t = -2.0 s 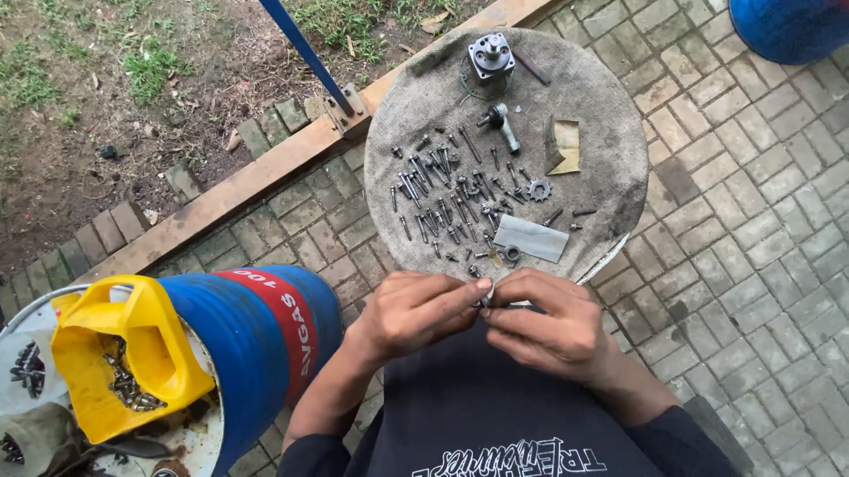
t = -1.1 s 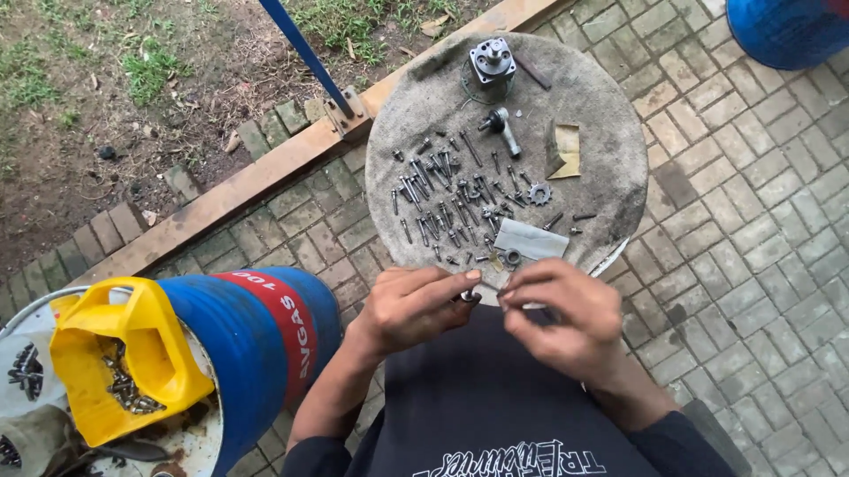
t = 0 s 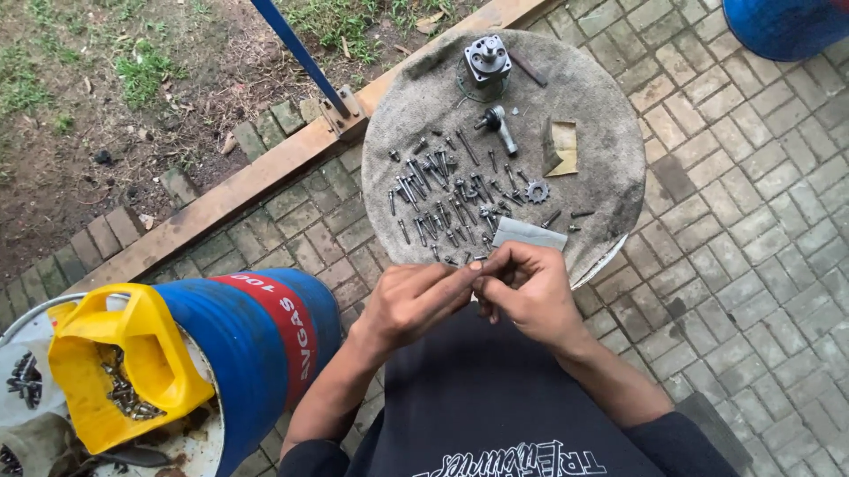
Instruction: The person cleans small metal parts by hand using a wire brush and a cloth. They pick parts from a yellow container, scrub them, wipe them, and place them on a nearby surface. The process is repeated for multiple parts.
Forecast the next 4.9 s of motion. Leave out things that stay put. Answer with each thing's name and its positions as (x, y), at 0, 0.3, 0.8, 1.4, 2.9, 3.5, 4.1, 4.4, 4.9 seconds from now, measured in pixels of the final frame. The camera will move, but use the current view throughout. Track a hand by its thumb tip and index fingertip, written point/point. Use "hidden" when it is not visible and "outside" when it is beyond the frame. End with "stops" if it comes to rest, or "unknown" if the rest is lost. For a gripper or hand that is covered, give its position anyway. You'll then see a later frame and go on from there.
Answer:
small metal bolt: (475, 280) (470, 279) (470, 276) (472, 273) (556, 300) (526, 289) (475, 161) (465, 156) hidden
left hand: (470, 282)/(478, 271) (469, 282)/(470, 275) (467, 281)/(467, 268) (470, 283)/(477, 266) (552, 300)/(551, 292) (514, 275)/(509, 266) (449, 308)/(439, 294) (445, 314)/(438, 305) (409, 332)/(407, 323)
right hand: (474, 284)/(482, 281) (472, 282)/(478, 278) (487, 266)/(487, 259) (468, 276)/(471, 269) (568, 298)/(568, 298) (529, 296)/(529, 292) (473, 152)/(474, 148) (465, 153)/(465, 147) (496, 167)/(490, 152)

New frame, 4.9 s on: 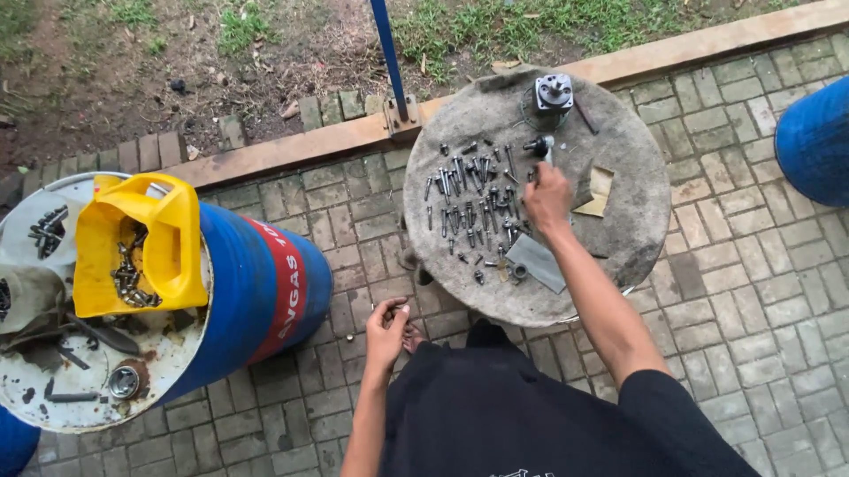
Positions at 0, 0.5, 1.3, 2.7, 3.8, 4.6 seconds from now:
left hand: (406, 307)/(406, 301) (403, 294)/(405, 294) (144, 410)/(93, 409) outside outside outside
right hand: (534, 185)/(533, 171) (473, 283)/(483, 270) (106, 420)/(107, 393) outside outside outside

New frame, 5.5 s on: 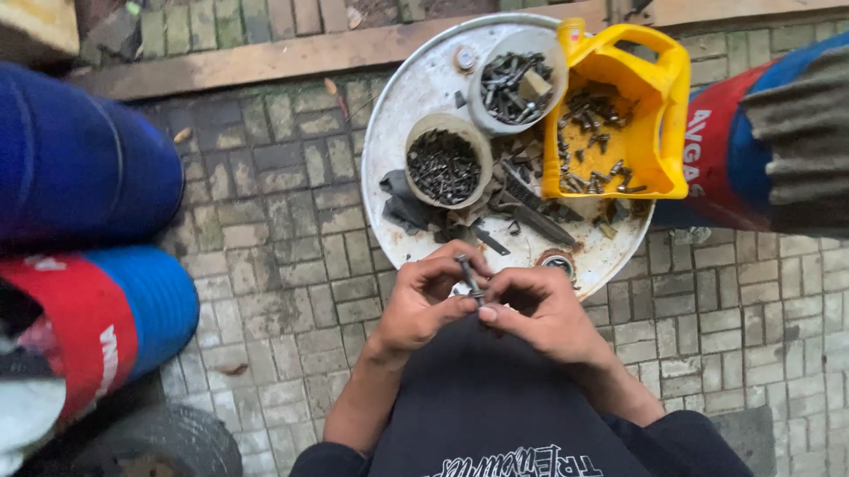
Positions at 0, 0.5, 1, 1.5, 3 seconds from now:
left hand: (476, 306)/(482, 282) (462, 285)/(458, 249) (458, 195)/(447, 178) (487, 119)/(480, 104) (479, 88)/(493, 49)
right hand: (479, 313)/(481, 311) (476, 300)/(479, 291) (507, 149)/(513, 147) (496, 85)/(508, 54) (489, 128)/(489, 91)

